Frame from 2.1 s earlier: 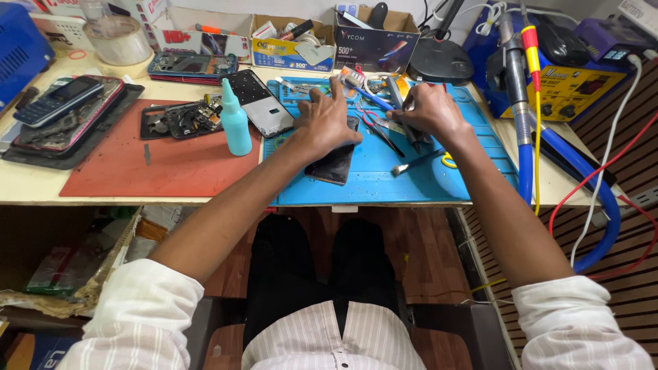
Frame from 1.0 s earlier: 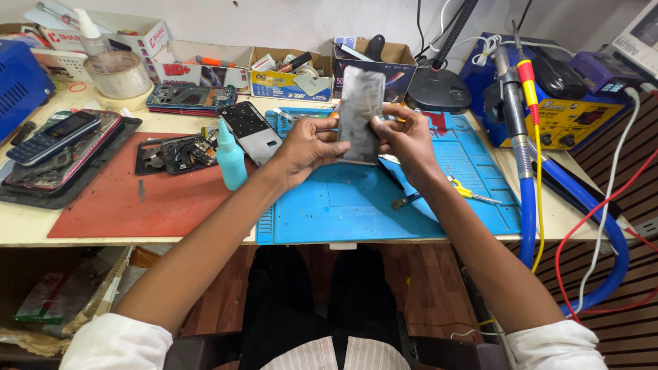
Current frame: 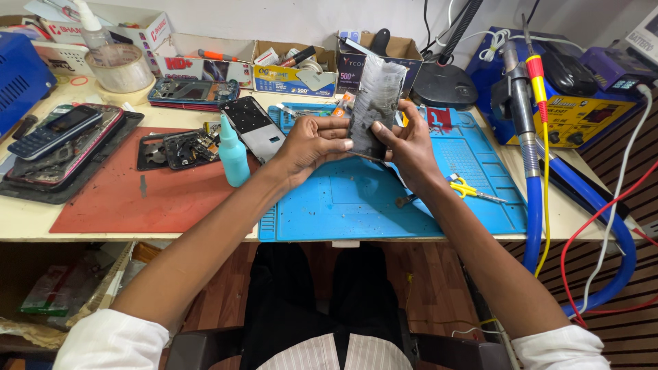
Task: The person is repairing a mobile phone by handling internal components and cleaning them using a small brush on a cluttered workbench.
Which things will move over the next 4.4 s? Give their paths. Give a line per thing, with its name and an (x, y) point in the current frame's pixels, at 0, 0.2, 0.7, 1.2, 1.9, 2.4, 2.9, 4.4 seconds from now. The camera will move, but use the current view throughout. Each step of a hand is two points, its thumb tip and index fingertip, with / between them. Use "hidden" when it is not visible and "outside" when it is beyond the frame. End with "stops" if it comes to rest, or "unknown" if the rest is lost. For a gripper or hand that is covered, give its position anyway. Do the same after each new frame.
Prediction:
left hand: (350, 145)/(355, 125) (349, 153)/(350, 128) (347, 156)/(352, 133) (350, 157)/(347, 138) (351, 146)/(352, 134) (354, 142)/(345, 132) (352, 140)/(350, 130) (350, 133)/(351, 125)

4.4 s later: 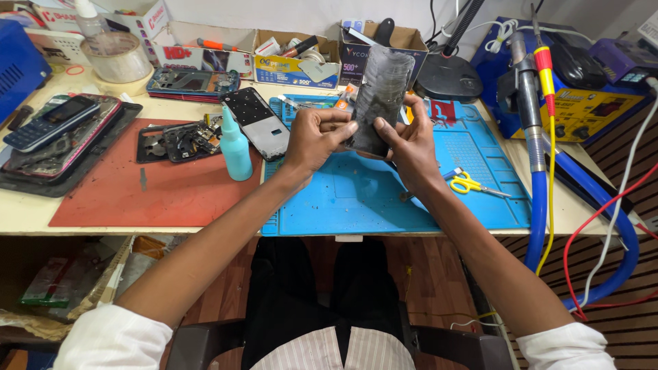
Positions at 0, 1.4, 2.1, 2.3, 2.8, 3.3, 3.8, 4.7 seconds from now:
left hand: (355, 125)/(356, 117) (354, 118)/(353, 124) stops
right hand: (377, 122)/(392, 100) (371, 125)/(385, 105) (373, 125)/(386, 101) (369, 128)/(383, 106) (370, 128)/(374, 106) (370, 128)/(376, 105) (369, 131)/(375, 105) (365, 132)/(372, 108)

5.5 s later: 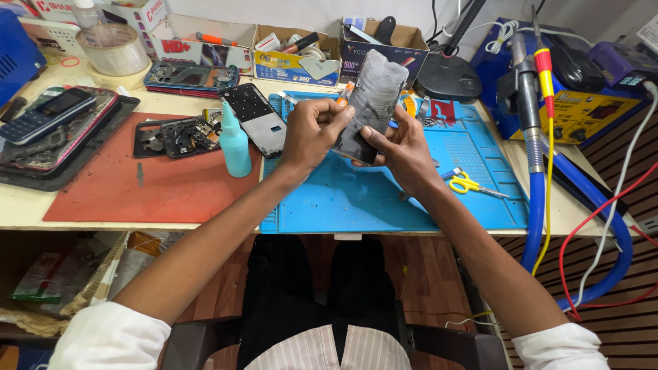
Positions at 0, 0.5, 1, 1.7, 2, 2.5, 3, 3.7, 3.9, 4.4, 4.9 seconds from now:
left hand: (352, 111)/(346, 127) (351, 112)/(346, 125) (346, 120)/(360, 109) (351, 120)/(355, 122) (351, 127)/(354, 125) (357, 123)/(353, 124) (352, 131)/(357, 125) (348, 123)/(360, 121) (353, 115)/(354, 120) (347, 113)/(357, 118) (348, 106)/(349, 120)

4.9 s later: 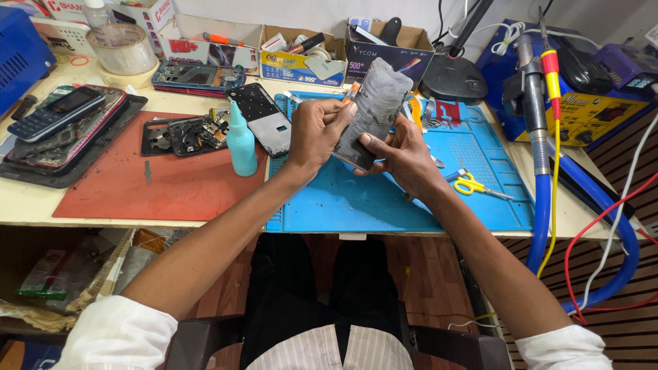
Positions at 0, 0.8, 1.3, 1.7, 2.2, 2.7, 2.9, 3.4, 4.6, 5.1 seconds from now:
left hand: (354, 105)/(354, 120) (355, 110)/(353, 119) (356, 104)/(355, 120) (353, 116)/(358, 119) (353, 104)/(350, 121) (350, 115)/(356, 104) (352, 110)/(355, 117) (354, 102)/(348, 121) (353, 102)/(346, 124) (351, 110)/(354, 113)

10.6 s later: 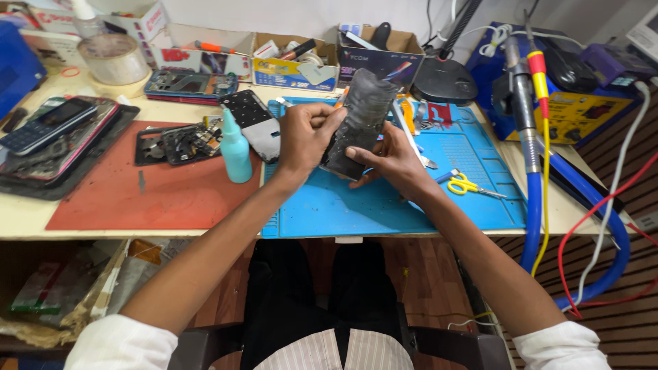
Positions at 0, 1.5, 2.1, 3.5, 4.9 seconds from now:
black phone screen panel: (359, 123) (362, 125) (362, 122) (357, 112) (364, 105)
left hand: (344, 111)/(343, 121) (343, 132)/(344, 115) (351, 133)/(347, 113) (350, 116)/(346, 119) (353, 118)/(347, 120)
right hand: (350, 152)/(355, 129) (350, 151)/(362, 135) (352, 148)/(358, 124) (365, 126)/(364, 115) (371, 120)/(373, 107)

